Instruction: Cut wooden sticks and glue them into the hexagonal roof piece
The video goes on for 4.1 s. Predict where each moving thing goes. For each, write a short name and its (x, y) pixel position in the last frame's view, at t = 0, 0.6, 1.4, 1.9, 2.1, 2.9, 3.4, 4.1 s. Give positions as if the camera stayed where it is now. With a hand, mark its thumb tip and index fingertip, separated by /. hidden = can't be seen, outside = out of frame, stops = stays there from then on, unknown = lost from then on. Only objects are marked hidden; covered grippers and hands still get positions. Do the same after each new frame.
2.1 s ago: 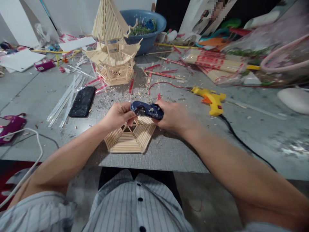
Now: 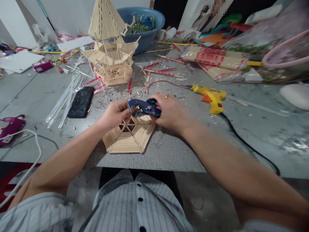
right hand: (153, 115)/(150, 101) (151, 115)/(149, 103) (151, 115)/(150, 103) (152, 116)/(152, 107) (151, 116)/(154, 109) (153, 115)/(150, 103) (152, 116)/(150, 104) (152, 116)/(150, 106)

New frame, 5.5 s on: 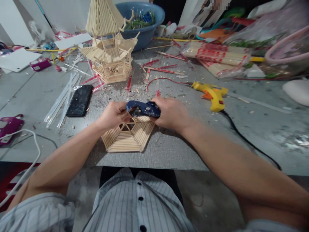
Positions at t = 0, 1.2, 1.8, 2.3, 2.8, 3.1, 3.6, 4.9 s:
blue cutting pliers: (148, 109) (147, 108) (147, 107) (147, 108) (147, 107) (147, 107) (147, 106) (154, 100)
short wooden stick piece: hidden (130, 110) (131, 109) hidden hidden hidden (134, 109) (139, 113)
left hand: (130, 113)/(128, 118) (136, 111)/(130, 118) (138, 111)/(130, 118) (139, 113)/(130, 120) (138, 112)/(131, 119) (137, 111)/(131, 116) (137, 109)/(132, 114) (136, 116)/(136, 117)
right hand: (152, 115)/(150, 106) (152, 115)/(149, 104) (151, 115)/(149, 102) (151, 115)/(149, 104) (151, 114)/(150, 105) (151, 114)/(152, 106) (151, 113)/(152, 108) (139, 114)/(139, 114)

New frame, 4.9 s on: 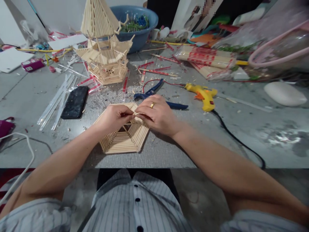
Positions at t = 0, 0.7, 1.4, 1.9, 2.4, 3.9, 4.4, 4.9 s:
yellow hot glue gun: (203, 95) (203, 95) (201, 90) (189, 90) (167, 91) (155, 108) (162, 94) (159, 97)
short wooden stick piece: (135, 114) (127, 105) (121, 97) (120, 95) (119, 96) (121, 99) (125, 101) (125, 102)
left hand: (133, 117)/(133, 118) (126, 106)/(125, 108) (121, 98)/(119, 101) (120, 96)/(118, 100) (120, 96)/(116, 103) (120, 96)/(115, 105) (123, 103)/(123, 106) (124, 104)/(124, 107)
right hand: (136, 115)/(135, 115) (204, 86)/(208, 86) (203, 93)/(212, 90) unknown

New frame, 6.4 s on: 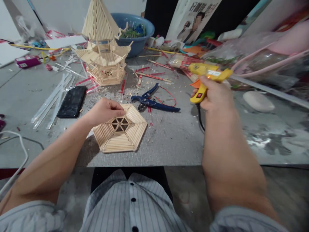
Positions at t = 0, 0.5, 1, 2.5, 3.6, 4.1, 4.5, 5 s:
yellow hot glue gun: (208, 75) (201, 99) stops
short wooden stick piece: (125, 113) (124, 120) hidden hidden hidden hidden hidden hidden
left hand: (124, 114)/(123, 116) (122, 123)/(120, 124) (121, 127)/(120, 127) (122, 130)/(119, 131) stops
right hand: (198, 80)/(202, 79) (197, 90)/(198, 99) (206, 93)/(212, 97) (195, 94)/(195, 94) (193, 95)/(195, 95) unknown

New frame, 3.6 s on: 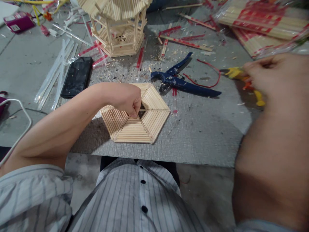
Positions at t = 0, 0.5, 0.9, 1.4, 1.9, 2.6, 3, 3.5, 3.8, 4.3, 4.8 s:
hexagonal wooden stick panel: (136, 113) (136, 113) (136, 113) (136, 113) (136, 113) (136, 113) (133, 115) (131, 113) (124, 114) (128, 115) (133, 119)
left hand: (134, 117)/(133, 116) (134, 117)/(132, 116) (133, 115)/(133, 116) (134, 117)/(133, 117) (132, 117)/(132, 117) (114, 85)/(111, 87) (108, 96)/(101, 104) (109, 92)/(107, 93) (105, 82)/(103, 85) (109, 81)/(110, 81) (115, 83)/(117, 82)

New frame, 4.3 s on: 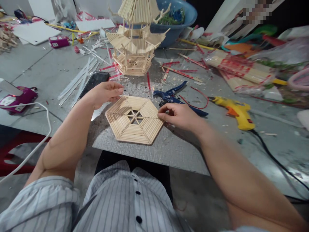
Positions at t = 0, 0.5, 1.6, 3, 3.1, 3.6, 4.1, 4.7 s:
long wooden stick: hidden hidden hidden (164, 68) (161, 82) (150, 125) (146, 128) (150, 128)
left hand: (123, 91)/(124, 91) (127, 93)/(128, 93) (122, 85)/(118, 94) (125, 89)/(126, 91) (127, 90)/(128, 93) (142, 109)/(138, 112) (140, 118)/(137, 120) (137, 127)/(138, 128)
right hand: (158, 116)/(160, 116) (157, 114)/(161, 118) (176, 80)/(173, 81) (174, 70)/(172, 73) (175, 85)/(173, 87) (159, 124)/(161, 126) (158, 131)/(161, 134) (159, 132)/(160, 134)

